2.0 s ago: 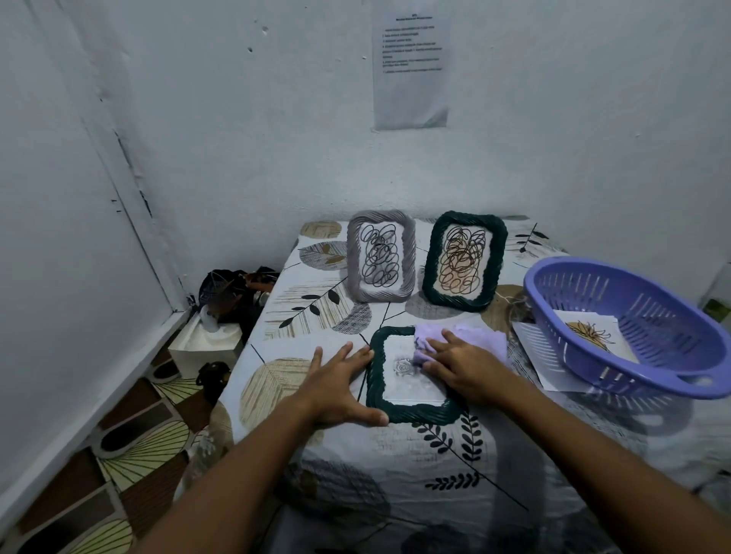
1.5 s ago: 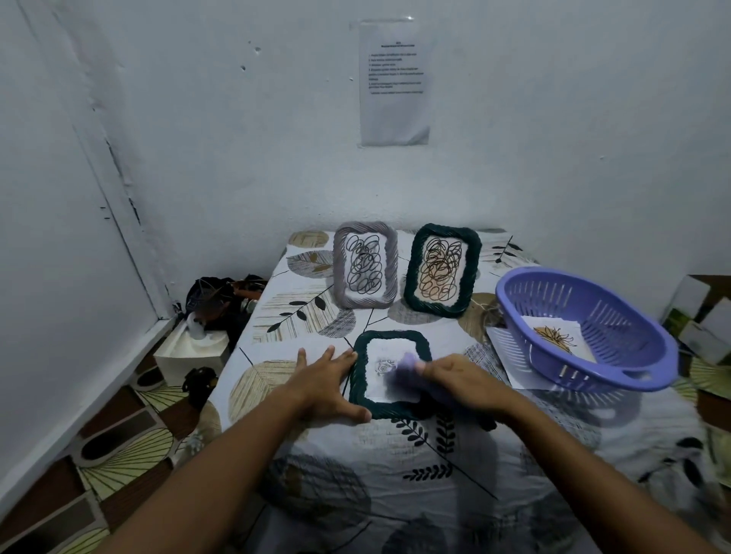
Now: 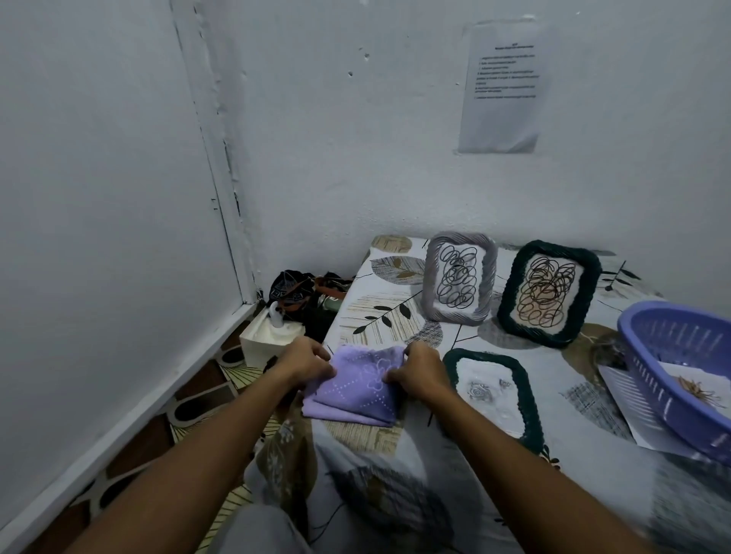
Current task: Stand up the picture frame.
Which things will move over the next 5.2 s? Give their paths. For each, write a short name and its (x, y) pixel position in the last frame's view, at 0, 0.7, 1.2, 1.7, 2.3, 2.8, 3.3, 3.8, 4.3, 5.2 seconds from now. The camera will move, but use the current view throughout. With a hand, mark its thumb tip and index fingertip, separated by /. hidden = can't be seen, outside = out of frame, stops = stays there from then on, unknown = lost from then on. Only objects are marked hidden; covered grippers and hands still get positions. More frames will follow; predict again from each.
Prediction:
green picture frame with rose sketch: (493, 396) (487, 401) (486, 377) (491, 340) (478, 344) (458, 347) (415, 293) (381, 270) (383, 273) (381, 276)
left hand: (335, 372)/(330, 361) (458, 372)/(444, 361) (451, 353)/(455, 348) (445, 329)/(443, 323) (445, 339)/(452, 338) (415, 390)/(435, 356) (373, 347)/(393, 304) (353, 312)/(368, 279) (358, 309)/(368, 280) (359, 315)/(364, 294)
right hand: (383, 377)/(401, 362) (536, 372)/(533, 382) (528, 373)/(539, 351) (534, 347)/(541, 321) (525, 348)/(532, 321) (515, 290)/(489, 298) (448, 229)/(439, 238) (405, 219)/(398, 221) (404, 221)/(399, 226) (396, 227)/(399, 227)

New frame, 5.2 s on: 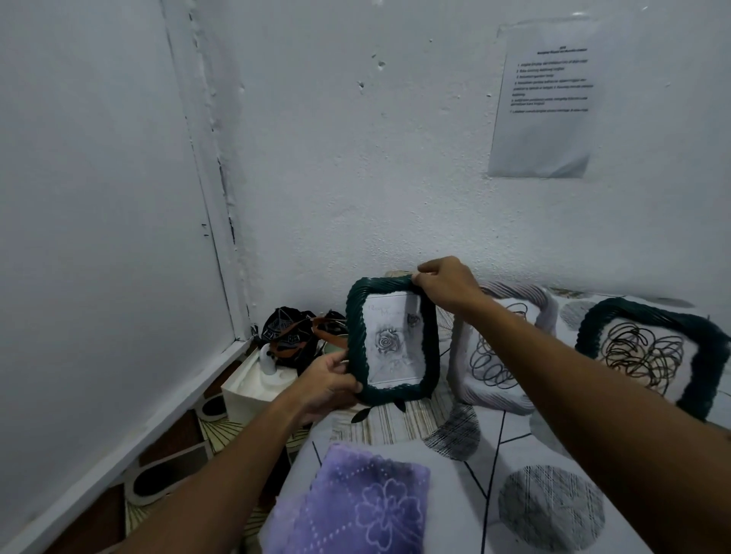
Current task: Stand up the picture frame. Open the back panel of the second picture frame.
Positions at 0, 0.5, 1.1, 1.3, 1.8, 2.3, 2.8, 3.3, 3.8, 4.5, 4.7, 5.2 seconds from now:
gray picture frame: (498, 352) (498, 352) (491, 342) (490, 343) (485, 344) (485, 345) (488, 344) (494, 321) (515, 330) (554, 419) (575, 398) (590, 432)
paper with black scribble drawing: (496, 356) (496, 356) (507, 346) (502, 344) (495, 344) (495, 345) (499, 345) (509, 320) (549, 341) (605, 435) hidden hidden
left hand: (360, 393)/(368, 360) (335, 399)/(332, 364) (496, 410)/(462, 345) (516, 417)/(467, 337) (513, 413)/(455, 356) (492, 405)/(453, 362) (492, 403)/(457, 364) (502, 386)/(458, 338) (546, 464)/(480, 351) outside/(649, 496) outside/(704, 515) (575, 473)/(578, 476)
right hand: (415, 273)/(418, 271) (473, 271)/(480, 264) (568, 288)/(566, 278) (550, 284)/(545, 264) (538, 287)/(528, 279) (538, 295)/(526, 288) (544, 292)/(530, 286) (570, 259)/(553, 252) (656, 261)/(624, 254) (697, 380)/(675, 361) (694, 367)/(689, 364) (723, 334)/(715, 342)

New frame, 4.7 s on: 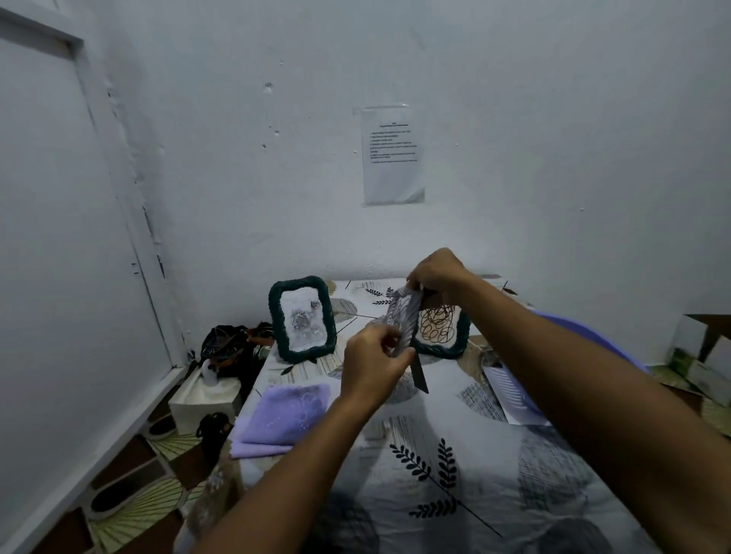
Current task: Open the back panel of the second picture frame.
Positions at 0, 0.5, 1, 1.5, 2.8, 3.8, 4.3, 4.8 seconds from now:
gray picture frame: (402, 328) (414, 345) (392, 356) (390, 416) stops
brown cardboard back panel: hidden (412, 348) (390, 359) (390, 412) stops
left hand: (412, 345)/(401, 335) (370, 339)/(374, 342) (345, 368)/(355, 365) (348, 414)/(352, 412) (366, 377)/(362, 378) (395, 415)/(364, 372) (379, 429)/(353, 393) (367, 440)/(349, 422)
right hand: (406, 287)/(409, 288) (411, 273)/(415, 277) (429, 345)/(425, 341) (424, 403)/(425, 406) (414, 379)/(414, 378) (392, 404)/(418, 374) (405, 437)/(438, 382) (415, 444)/(433, 441)

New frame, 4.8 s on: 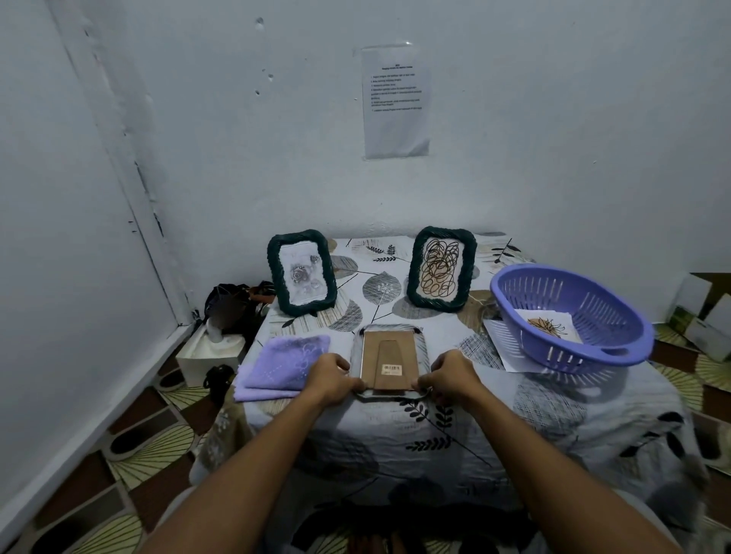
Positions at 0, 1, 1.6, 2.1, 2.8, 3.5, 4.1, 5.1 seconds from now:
brown cardboard back panel: (389, 360) (388, 376) (375, 346) (372, 328) (373, 314) (382, 332) (381, 329) (384, 324)
left hand: (367, 385)/(349, 370) (358, 381)/(351, 372) (368, 396)/(361, 346) (367, 394)/(362, 351) stops
right hand: (413, 390)/(431, 386) (423, 386)/(430, 385) (384, 393)/(380, 356) (381, 365)/(378, 353) (380, 333)/(378, 336) (414, 343)/(408, 337) (425, 338)/(413, 341) (412, 346)/(414, 338)

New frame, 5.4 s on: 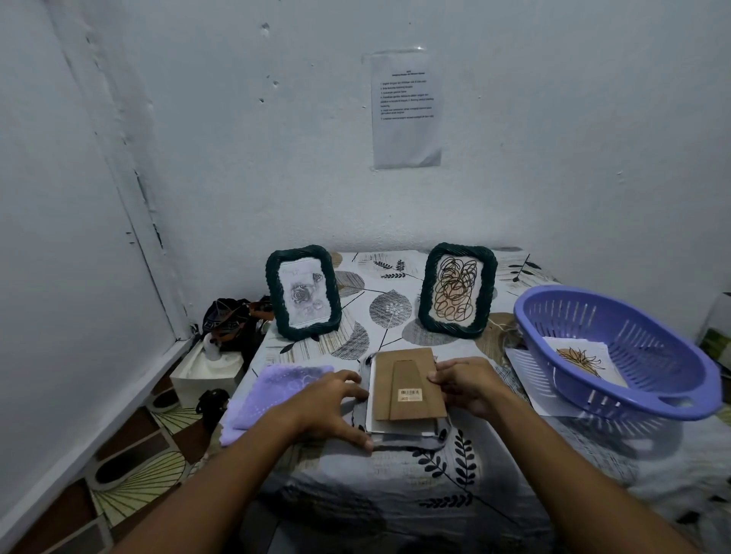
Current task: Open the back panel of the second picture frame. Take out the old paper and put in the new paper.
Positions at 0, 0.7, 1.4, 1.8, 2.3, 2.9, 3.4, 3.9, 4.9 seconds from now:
gray picture frame: (403, 401) (398, 400) (384, 401) (383, 401) (383, 402) (384, 401) (381, 401) (385, 401) (386, 396)
brown cardboard back panel: (409, 385) (428, 383) (459, 391) (470, 399) (468, 402) (479, 405) stops
paper with black scribble drawing: hidden (383, 398) (383, 398) (383, 398) (383, 398) (383, 398) (380, 392) (390, 387) (476, 346)
left hand: (375, 445)/(371, 390) (371, 443)/(364, 394) (352, 446)/(348, 394) (352, 446)/(347, 394) (354, 446)/(349, 393) (361, 446)/(354, 391) (362, 446)/(352, 392) (362, 447)/(353, 395) (448, 349)/(446, 338)
right hand: (428, 382)/(429, 372) (449, 381)/(446, 371) (483, 388)/(479, 378) (494, 392)/(490, 381) (486, 394)/(494, 393) (424, 381)/(420, 386) (401, 389)/(408, 378) (410, 384)/(413, 381) (550, 366)/(551, 342)

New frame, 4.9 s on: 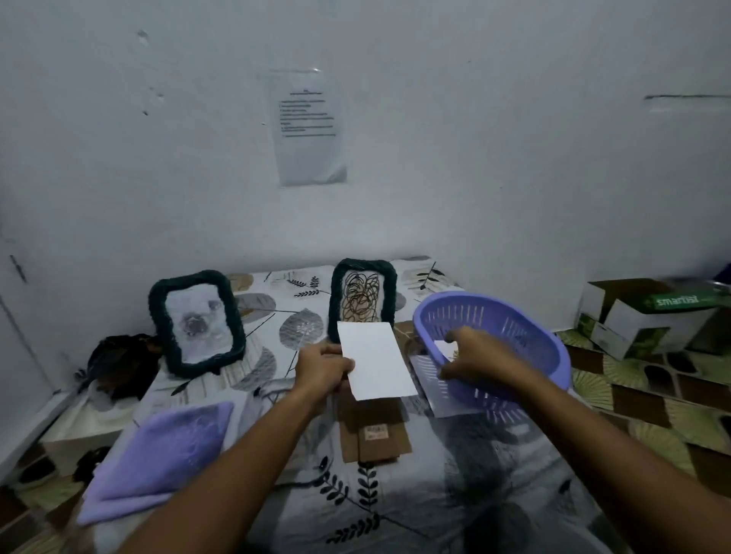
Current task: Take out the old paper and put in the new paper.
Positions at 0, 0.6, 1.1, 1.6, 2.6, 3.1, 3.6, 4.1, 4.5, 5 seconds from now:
paper with black scribble drawing: (376, 360) (431, 368) hidden hidden hidden hidden hidden hidden hidden hidden
paper with yellow flower drawing: (448, 351) (448, 351) (477, 358) (474, 357) (418, 310) (326, 359) (270, 416) (273, 430) (274, 424) (273, 424)
left hand: (350, 366)/(348, 355) (424, 376)/(421, 372) (431, 339)/(424, 352) (432, 338)/(421, 353) (404, 308)/(406, 306) (304, 345)/(309, 342) (261, 430)/(264, 395) (256, 458)/(270, 423) (258, 459)/(269, 422) (263, 450)/(271, 404)
right hand: (440, 371)/(442, 347) (449, 370)/(445, 349) (488, 356)/(493, 345) (503, 369)/(505, 353) (418, 331)/(424, 329) (352, 359)/(346, 346) (299, 409)/(300, 394) (309, 419)/(304, 397) (300, 440)/(304, 405) (299, 436)/(305, 407)

